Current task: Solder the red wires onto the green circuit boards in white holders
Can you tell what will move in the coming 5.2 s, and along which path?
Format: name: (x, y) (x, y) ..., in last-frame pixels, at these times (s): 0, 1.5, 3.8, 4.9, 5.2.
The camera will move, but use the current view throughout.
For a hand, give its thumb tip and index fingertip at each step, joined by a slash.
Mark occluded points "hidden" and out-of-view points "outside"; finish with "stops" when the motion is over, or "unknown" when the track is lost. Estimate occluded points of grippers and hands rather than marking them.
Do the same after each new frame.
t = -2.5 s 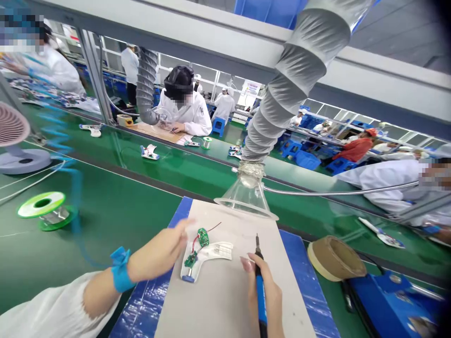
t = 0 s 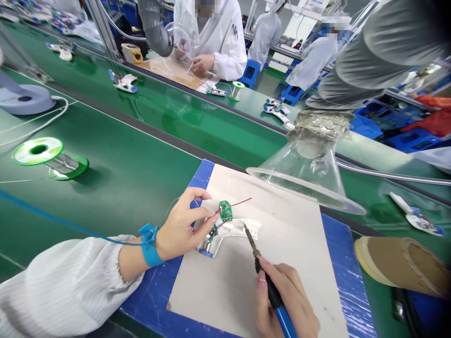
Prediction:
blue-handled soldering iron: (269, 285) (260, 281) (270, 280) (264, 286) (269, 286)
thin solder wire strand: (173, 202) (174, 204) (197, 198) (193, 201) (193, 201)
left hand: (212, 214)/(215, 220) (215, 213)/(218, 217) (234, 223)/(232, 231) stops
right hand: (263, 271)/(261, 261) (254, 269)/(252, 258) (264, 273)/(261, 262) (259, 273)/(255, 263) (263, 273)/(261, 261)

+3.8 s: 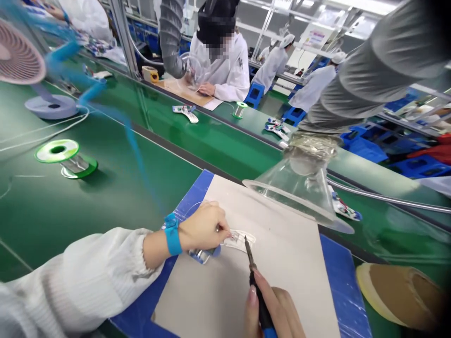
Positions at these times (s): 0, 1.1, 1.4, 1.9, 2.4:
blue-handled soldering iron: (259, 296) (252, 301) (257, 301) (254, 294) (251, 294)
right hand: (253, 288)/(251, 276) (248, 288)/(244, 275) (253, 288)/(250, 274) (250, 284)/(248, 270) (246, 281)/(244, 267)

